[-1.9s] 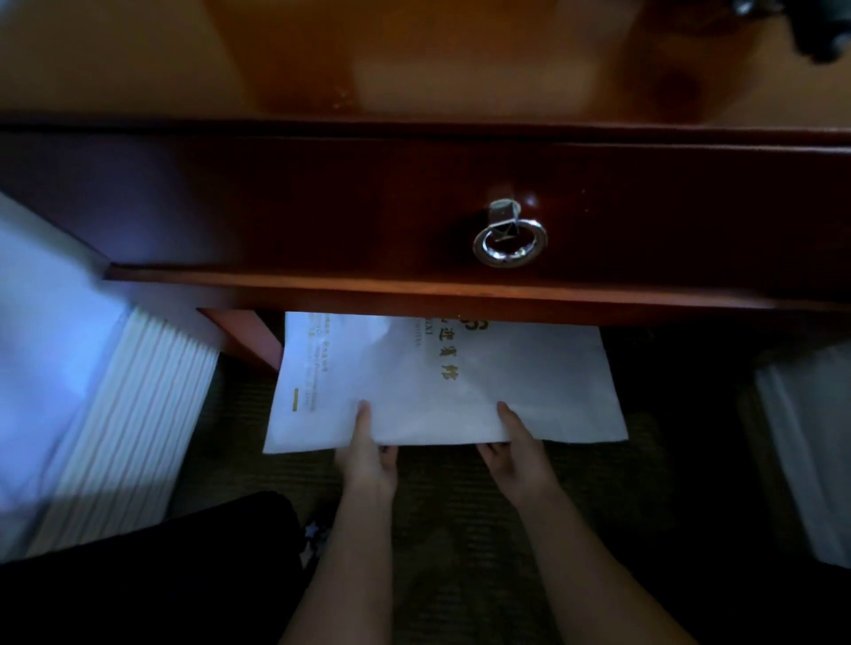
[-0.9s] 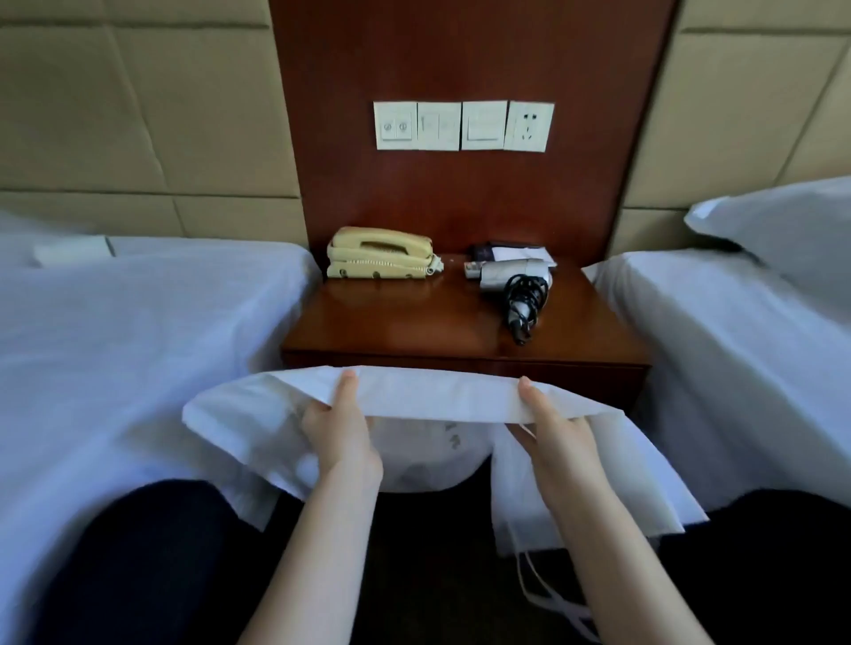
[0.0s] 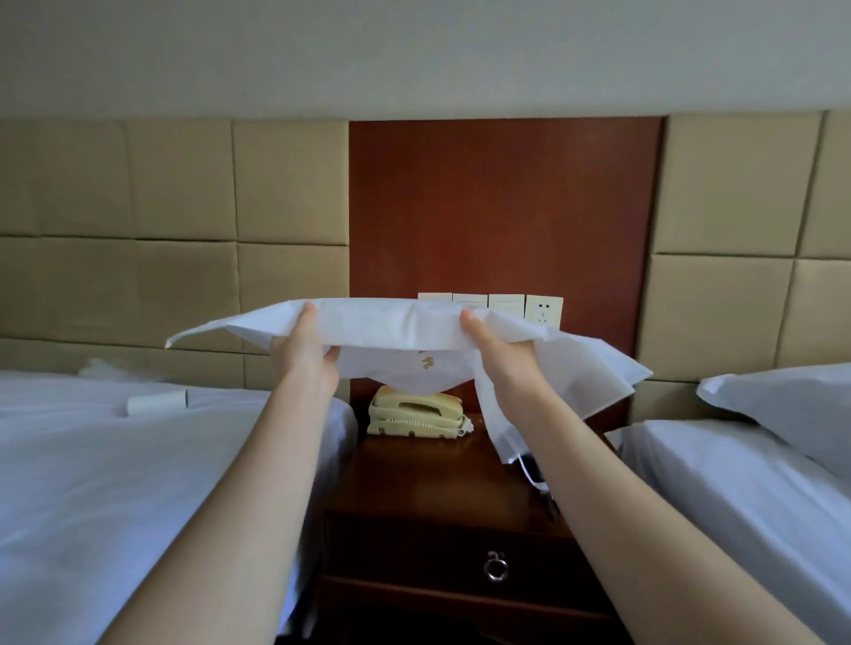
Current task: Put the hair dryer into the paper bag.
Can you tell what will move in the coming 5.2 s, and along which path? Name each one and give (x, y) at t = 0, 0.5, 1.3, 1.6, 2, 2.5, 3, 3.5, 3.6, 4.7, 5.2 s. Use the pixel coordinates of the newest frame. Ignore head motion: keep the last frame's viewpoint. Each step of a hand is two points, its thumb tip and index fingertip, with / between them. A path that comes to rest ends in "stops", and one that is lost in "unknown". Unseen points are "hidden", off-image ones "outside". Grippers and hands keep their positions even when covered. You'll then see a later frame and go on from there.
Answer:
white bag with gold logo: (412, 343) (358, 421) (338, 462) (335, 465) (331, 460) (327, 461) (327, 461) (336, 465) (338, 466) (350, 465) (394, 465)
silver hair dryer with black cord: (547, 462) (547, 462) (547, 462) (547, 462) (547, 462) (547, 462) (547, 462) (547, 462) (547, 462) (556, 457) (592, 441)
left hand: (318, 302)/(303, 316) (291, 406)/(279, 414) (306, 508)/(307, 502) (339, 532)/(326, 556) (425, 501)/(415, 494) (438, 468)/(430, 486) (421, 478)/(429, 483) (408, 468)/(412, 465) (415, 461)/(410, 473) (420, 455)/(416, 468) (438, 411)/(437, 428)
right hand: (463, 307)/(464, 317) (374, 425)/(388, 413) (473, 512)/(463, 510) (462, 524)/(460, 526) (452, 525)/(439, 494) (427, 496)/(405, 482) (451, 484)/(443, 487) (484, 503)/(505, 534) (490, 505)/(508, 534) (549, 444)/(568, 462) (667, 529)/(668, 572)

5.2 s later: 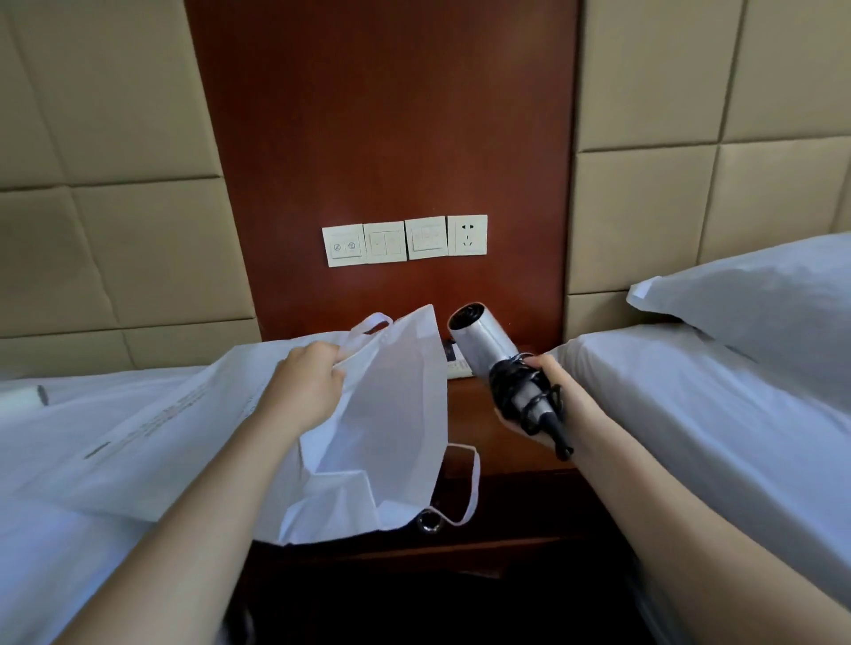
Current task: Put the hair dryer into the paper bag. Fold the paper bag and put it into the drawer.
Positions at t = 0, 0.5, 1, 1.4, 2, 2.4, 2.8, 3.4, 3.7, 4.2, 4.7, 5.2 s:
white bag with gold logo: (279, 439) (402, 398) (452, 427) (425, 445) (381, 431) (382, 486) (402, 550) (413, 499) (408, 496) (404, 499) (399, 514) (389, 488)
silver hair dryer with black cord: (508, 372) (509, 364) (451, 409) (416, 409) (377, 393) (353, 411) hidden hidden hidden hidden hidden hidden
left hand: (333, 363)/(331, 384) (367, 260)/(368, 273) (388, 276)/(403, 306) (375, 276)/(417, 296) (319, 280)/(356, 296) (331, 329)/(331, 375) (374, 495)/(395, 481) (321, 524)/(283, 537) (323, 568)/(316, 590) (318, 581)/(321, 573) (264, 594)/(257, 628) (238, 613)/(262, 586)
right hand: (598, 457)/(601, 503) (487, 341)/(505, 352) (445, 387)/(472, 393) (411, 385)/(458, 414) (371, 419)/(371, 400) (399, 475)/(385, 470) (519, 514)/(480, 518) (518, 474)/(538, 465) (522, 516)/(516, 526) (512, 523)/(507, 535) (538, 533)/(544, 546) (566, 502)/(542, 504)

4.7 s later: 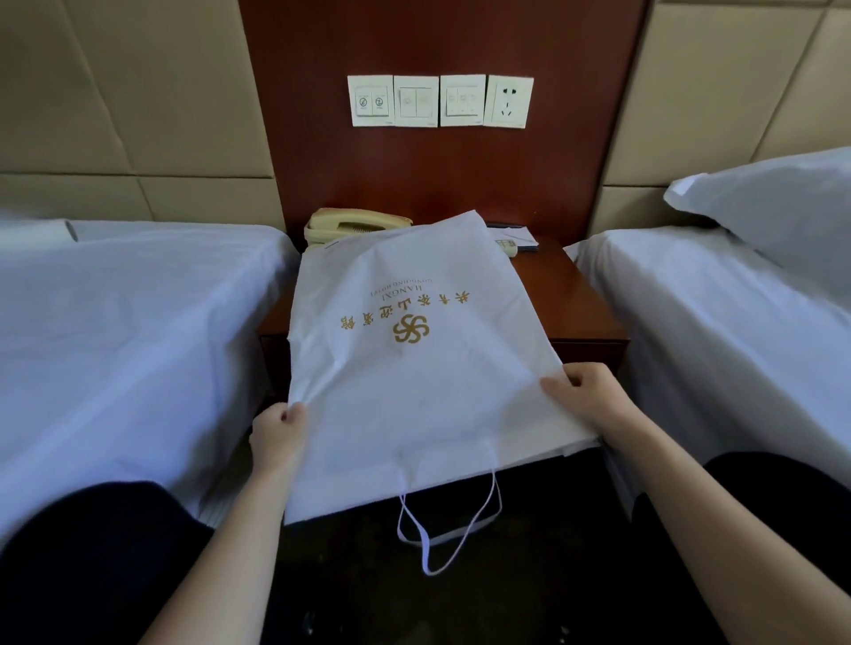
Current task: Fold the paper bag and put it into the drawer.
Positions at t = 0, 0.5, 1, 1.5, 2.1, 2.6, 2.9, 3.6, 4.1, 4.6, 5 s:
white bag with gold logo: (419, 356) (419, 322) (403, 249) (400, 232) (396, 257) (403, 261) (403, 261) (402, 263) (413, 269) (409, 281) (411, 277)
left hand: (300, 406)/(296, 427) (286, 403)/(305, 387) (231, 227)/(260, 235) (312, 189)/(305, 208) (363, 228)/(313, 188) (413, 232)/(396, 218) (414, 237)/(397, 227) (413, 242)/(395, 234) (426, 245)/(402, 242) (393, 255)/(373, 242) (388, 252)/(366, 244)
right hand: (540, 384)/(543, 395) (577, 350)/(554, 350) (546, 185)/(521, 201) (471, 187)/(467, 190) (441, 213)/(454, 208) (479, 213)/(492, 220) (478, 227)/(481, 229) (488, 227)/(484, 244) (484, 230)/(481, 200) (421, 248)/(431, 233) (430, 249)/(451, 232)

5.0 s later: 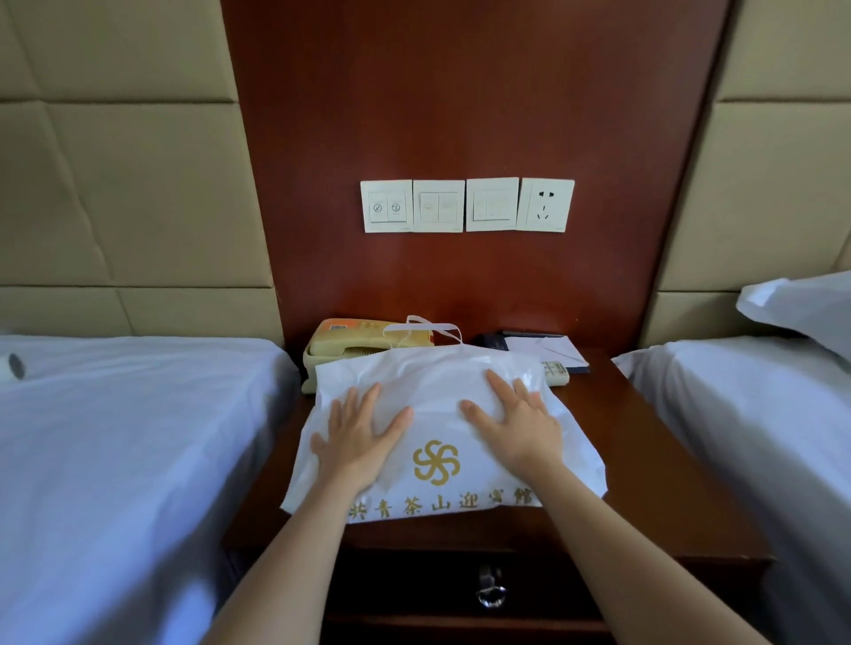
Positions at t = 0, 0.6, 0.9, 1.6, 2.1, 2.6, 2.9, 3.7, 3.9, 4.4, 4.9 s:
white bag with gold logo: (439, 434) (444, 423) (444, 432) (444, 432) (444, 432) (444, 432) (444, 432) (446, 425) (447, 424) (447, 425) (490, 468)
wooden drawer with ring pull: (491, 588) (491, 588) (491, 588) (481, 579) outside outside (456, 593) stops
left hand: (410, 409)/(380, 382) (421, 436)/(410, 399) (446, 582)/(440, 519) (437, 627)/(422, 547) outside outside outside (358, 393)/(303, 385) (356, 393)/(305, 401) (333, 391)/(335, 412) (313, 400)/(289, 439)
right hand: (465, 401)/(488, 370) (513, 434)/(516, 415) (547, 555)/(553, 569) (496, 600)/(486, 631) outside outside outside (526, 398)/(576, 377) (521, 394)/(575, 384) (543, 386)/(555, 400) (662, 406)/(667, 423)

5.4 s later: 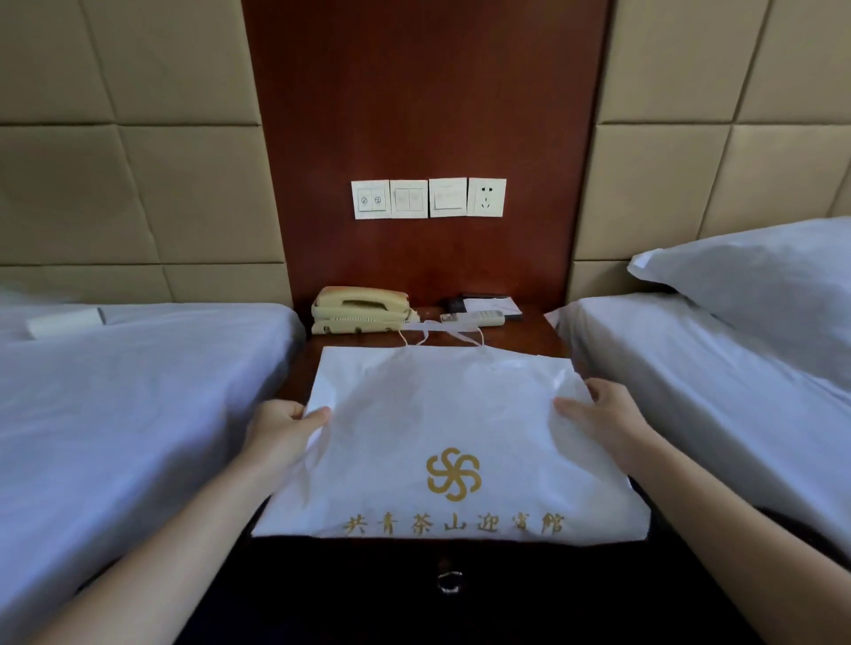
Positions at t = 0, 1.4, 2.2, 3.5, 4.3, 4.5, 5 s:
white bag with gold logo: (449, 446) (451, 467) (456, 459) (452, 457) (451, 444) (449, 443) (451, 427)
left hand: (327, 410)/(307, 432) (383, 438)/(360, 435) (442, 422)/(431, 418) (434, 431)/(427, 412) (431, 415)/(424, 404) (425, 417)/(413, 403) (417, 450)/(416, 427)
right hand: (554, 401)/(560, 400) (529, 416)/(533, 416) (483, 425)/(491, 408) (466, 442)/(455, 428) (478, 428)/(484, 408) (482, 415)/(486, 403) (475, 448)/(469, 426)

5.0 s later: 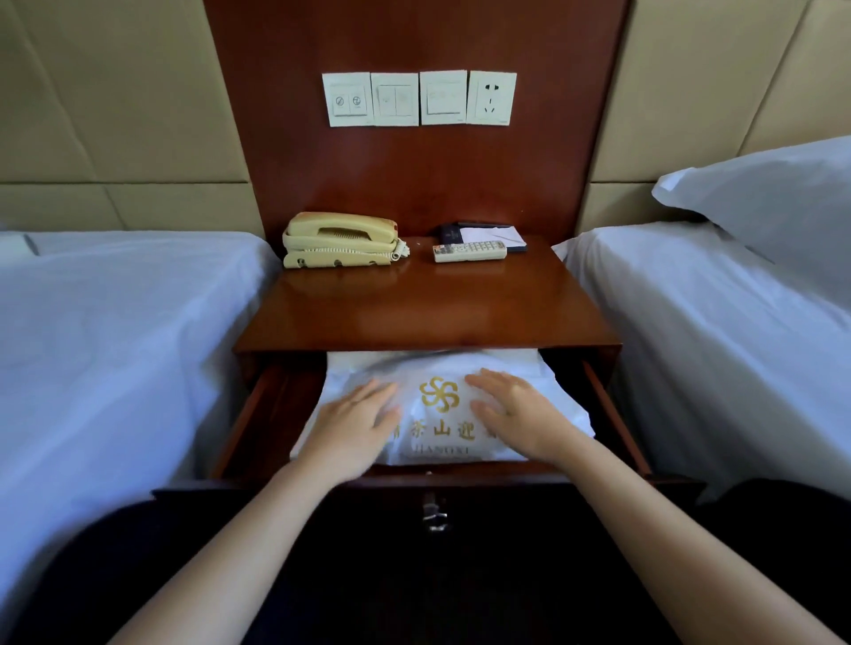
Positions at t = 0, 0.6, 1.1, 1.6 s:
wooden drawer with ring pull: (435, 505) (435, 471) (433, 426) (429, 377)
left hand: (402, 403)/(401, 376) (425, 397)/(410, 397) (432, 419)/(411, 392) (426, 380)/(419, 342)
right hand: (470, 401)/(463, 374) (468, 397)/(472, 414) (458, 411)/(457, 373) (449, 371)/(455, 324)

